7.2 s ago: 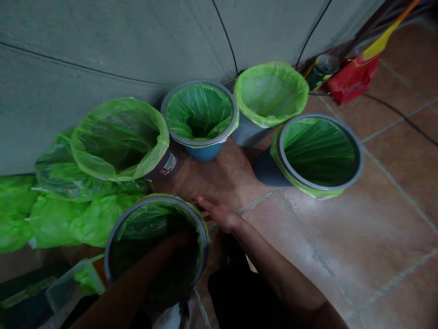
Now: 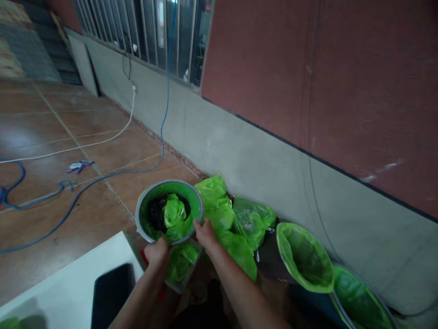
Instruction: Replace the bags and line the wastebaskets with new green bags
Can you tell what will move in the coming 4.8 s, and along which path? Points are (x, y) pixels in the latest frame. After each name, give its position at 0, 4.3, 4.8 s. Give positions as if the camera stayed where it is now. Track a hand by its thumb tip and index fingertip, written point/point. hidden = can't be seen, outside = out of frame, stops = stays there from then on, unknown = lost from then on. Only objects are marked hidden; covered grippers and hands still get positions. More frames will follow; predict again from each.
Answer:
dark blue wastebasket: (170, 215) outside outside
green bag containing trash: (170, 213) outside outside
grey plastic retaining ring: (170, 212) outside outside
left hand: (164, 239)/(165, 241) (252, 268)/(250, 280) (258, 272)/(257, 267)
right hand: (197, 220)/(201, 221) outside outside/(314, 325)

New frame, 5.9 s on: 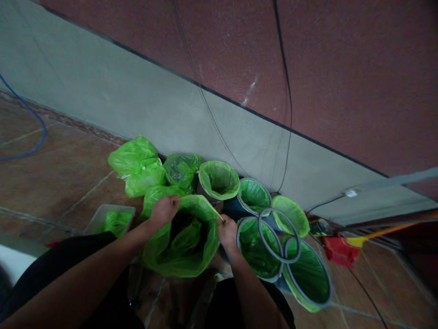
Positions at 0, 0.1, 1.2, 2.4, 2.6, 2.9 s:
left hand: (179, 201)/(179, 207) (180, 204)/(180, 210) (185, 195)/(186, 201) (171, 212)/(171, 204) unknown
right hand: (218, 216)/(215, 222) (220, 216)/(216, 220) (236, 211)/(232, 210) (228, 218)/(236, 212) (227, 223)/(232, 213) (230, 224)/(229, 214)

